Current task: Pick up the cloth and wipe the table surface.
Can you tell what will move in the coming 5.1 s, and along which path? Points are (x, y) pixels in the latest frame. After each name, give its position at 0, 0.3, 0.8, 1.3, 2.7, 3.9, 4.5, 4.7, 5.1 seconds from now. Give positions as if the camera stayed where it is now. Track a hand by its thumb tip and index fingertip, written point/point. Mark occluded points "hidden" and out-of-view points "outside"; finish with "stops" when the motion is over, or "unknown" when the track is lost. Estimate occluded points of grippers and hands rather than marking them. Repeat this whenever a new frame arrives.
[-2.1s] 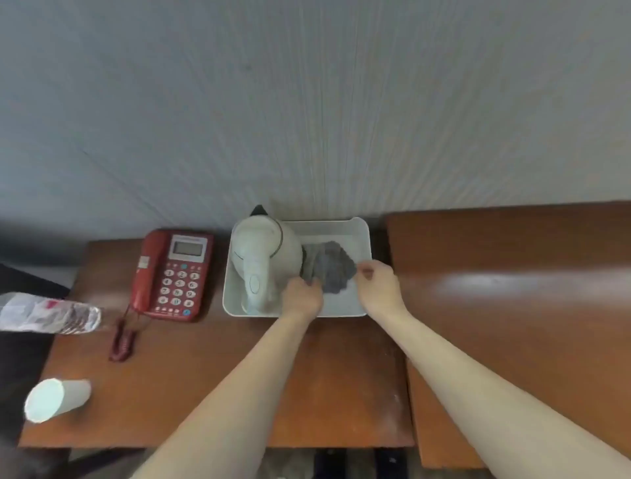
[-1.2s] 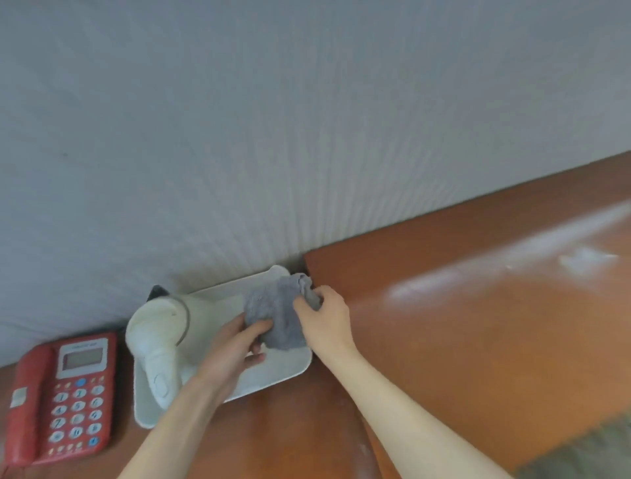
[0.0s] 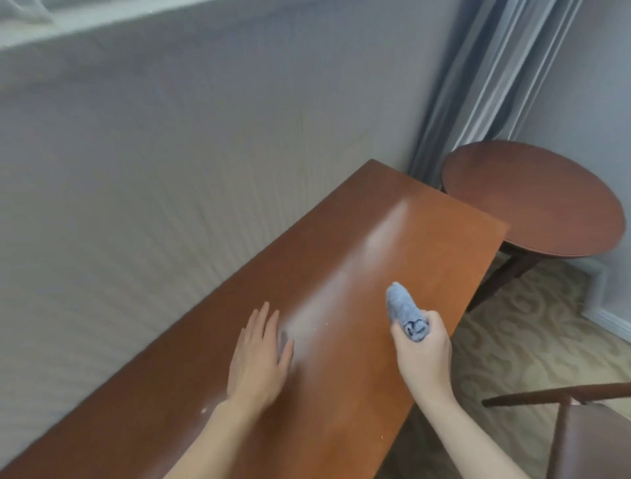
gray cleaning cloth: (406, 312) (389, 268) (331, 283) (355, 225) (348, 259) (293, 320) (355, 320) (208, 438) (392, 319)
left hand: (289, 334)/(274, 304) (312, 279)/(304, 258) (310, 270)/(307, 255) (312, 270)/(309, 252) (305, 266)/(306, 252) (180, 364)/(189, 339) (152, 430)/(165, 398) (152, 430)/(166, 399) (157, 429)/(168, 397)
right hand: (396, 324)/(405, 325) (394, 271)/(400, 270) (328, 296)/(326, 265) (350, 225)/(360, 219) (348, 274)/(349, 248) (294, 343)/(297, 309) (353, 337)/(363, 311) (251, 423)/(231, 386) (389, 334)/(394, 309)

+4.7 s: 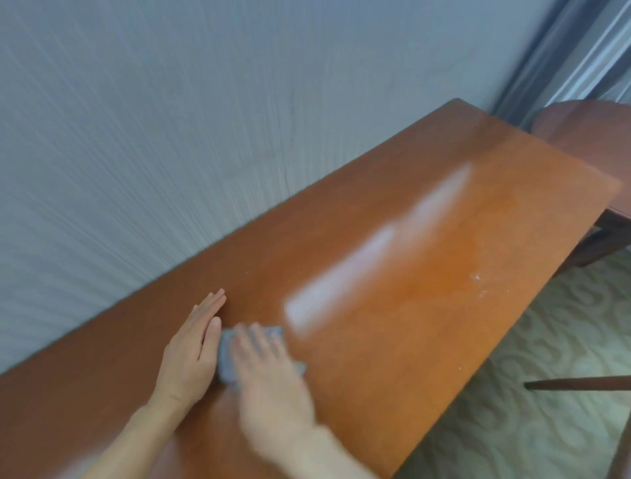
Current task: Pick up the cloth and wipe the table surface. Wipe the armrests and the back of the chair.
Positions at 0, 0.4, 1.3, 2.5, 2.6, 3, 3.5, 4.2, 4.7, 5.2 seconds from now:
gray cleaning cloth: (251, 356) (477, 260) (239, 409) (250, 419) outside outside outside outside outside outside
left hand: (215, 319)/(226, 297) (220, 319)/(227, 296) (226, 321)/(232, 301) (141, 449)/(165, 408) outside/(140, 438) outside outside outside outside outside
right hand: (294, 351)/(278, 311) (472, 274)/(479, 250) (227, 450)/(223, 394) (254, 443)/(250, 389) outside/(184, 463) outside/(260, 464) outside/(297, 458) outside outside outside

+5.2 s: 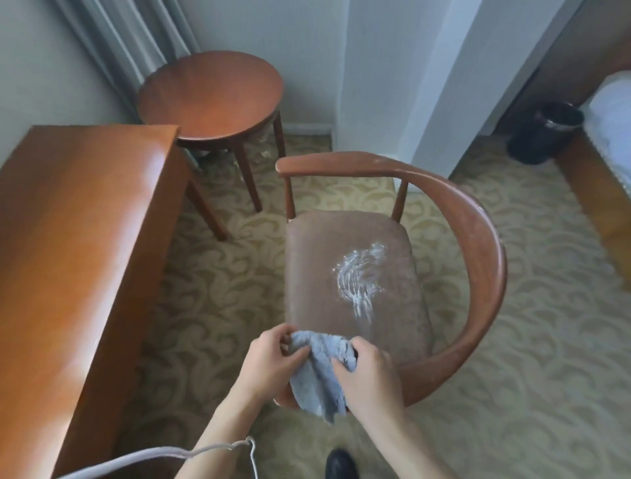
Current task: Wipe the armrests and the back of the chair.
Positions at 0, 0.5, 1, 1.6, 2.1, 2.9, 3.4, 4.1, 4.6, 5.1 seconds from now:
gray cleaning cloth: (319, 372) (297, 397) (383, 380) (416, 363) (417, 383) (445, 358) (472, 252) (492, 281) (481, 237) (464, 211)
left hand: (307, 350)/(303, 343) (279, 385)/(290, 372) (333, 354)/(328, 371) (359, 357)/(344, 375) (405, 343)/(397, 358) (430, 332)/(423, 338) (421, 335)/(412, 336) (442, 312)/(427, 327) (454, 281)/(447, 298) (491, 214)/(479, 228)
right hand: (335, 355)/(354, 365) (288, 391)/(301, 362) (395, 373)/(394, 362) (433, 357)/(433, 350) (407, 371)/(408, 362) (440, 341)/(451, 354) (477, 233)/(461, 235) (481, 294)/(491, 299) (474, 245)/(471, 252) (466, 211)/(465, 222)

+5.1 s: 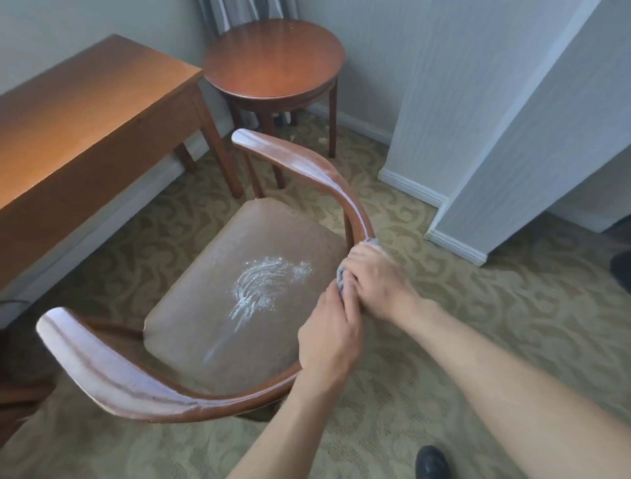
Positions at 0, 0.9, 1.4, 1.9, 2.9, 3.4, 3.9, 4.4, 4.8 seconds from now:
gray cleaning cloth: (353, 269) (350, 236) (355, 254) (321, 183) (260, 155) (231, 141) (281, 154) (326, 176) (336, 183)
left hand: (351, 284)/(351, 296) (365, 302)/(349, 292) (382, 280)/(346, 253) (364, 205)/(333, 199) (314, 158)/(294, 165) (302, 139)/(262, 152) (297, 146)/(271, 141) (332, 178)/(321, 176) (352, 223)/(335, 221)
right hand: (350, 268)/(350, 282) (347, 226)/(364, 244) (355, 242)/(340, 237) (327, 190)/(323, 161) (260, 156)/(254, 129) (227, 134)/(237, 141) (279, 142)/(276, 163) (328, 169)/(319, 181) (329, 174)/(328, 203)

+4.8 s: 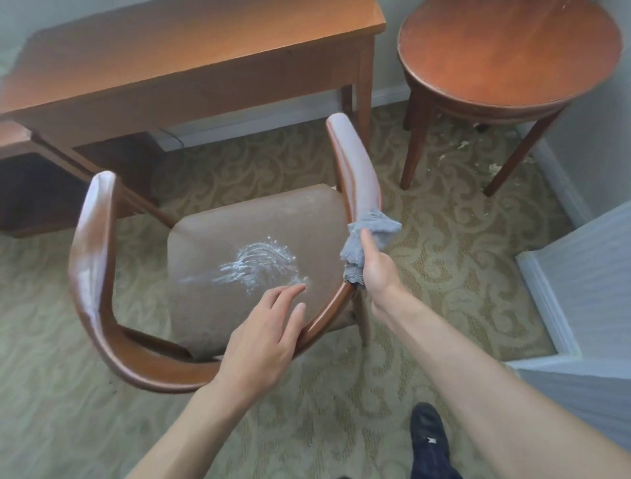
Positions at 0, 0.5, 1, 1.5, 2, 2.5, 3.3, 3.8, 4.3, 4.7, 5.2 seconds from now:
gray cleaning cloth: (365, 243) (351, 284) (312, 332) (289, 350) (338, 322) (201, 383) (253, 372) (185, 377) (160, 355) (158, 368) (131, 346)
left hand: (300, 305)/(305, 283) (266, 330)/(274, 318) (258, 327)/(272, 316) (210, 334)/(216, 343) (178, 331)/(194, 323) (177, 331)/(194, 325) (158, 336)/(169, 338) (154, 338)/(172, 336) (131, 312)/(153, 310) (111, 287)/(142, 290) (110, 279)/(129, 288)
right hand: (356, 229)/(345, 254) (347, 265)/(327, 281) (293, 332)/(279, 339) (278, 341)/(258, 352) (343, 306)/(324, 307) (191, 364)/(210, 355) (236, 355)/(241, 358) (167, 364)/(198, 354) (133, 319)/(160, 331) (151, 354)/(171, 362) (120, 328)/(144, 332)

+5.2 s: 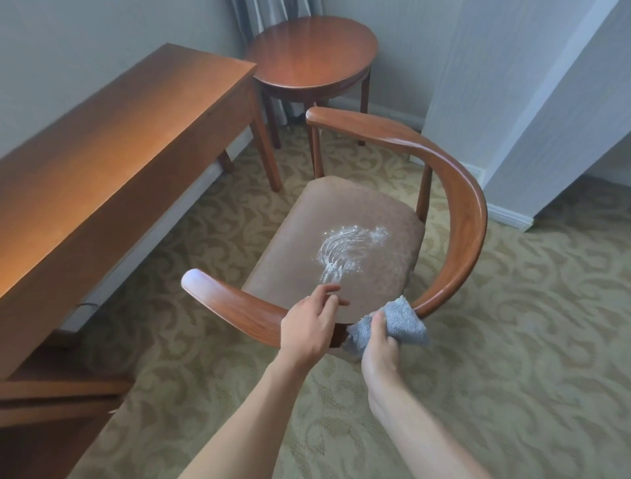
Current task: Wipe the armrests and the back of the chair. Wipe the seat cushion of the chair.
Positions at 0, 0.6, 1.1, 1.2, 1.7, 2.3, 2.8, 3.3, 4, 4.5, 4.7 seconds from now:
gray cleaning cloth: (388, 327) (305, 342) (263, 336) (260, 333) (226, 311) (178, 254) (301, 223) (342, 210) (383, 259) (391, 260) (376, 238)
left hand: (332, 293)/(345, 291) (286, 287)/(293, 284) (273, 281)/(281, 283) (271, 283)/(279, 287) (233, 273)/(242, 278) (179, 226)/(192, 253) (295, 222)/(305, 215) (342, 191)/(351, 188) (410, 155)/(434, 138) stops
right hand: (381, 309)/(369, 330) (301, 322)/(291, 327) (261, 318)/(251, 314) (254, 311)/(245, 306) (222, 287)/(222, 281) (172, 246)/(171, 248) (284, 209)/(312, 223) (352, 212)/(346, 216) (361, 244)/(376, 256) (394, 241)/(416, 257) (377, 221)/(398, 232)

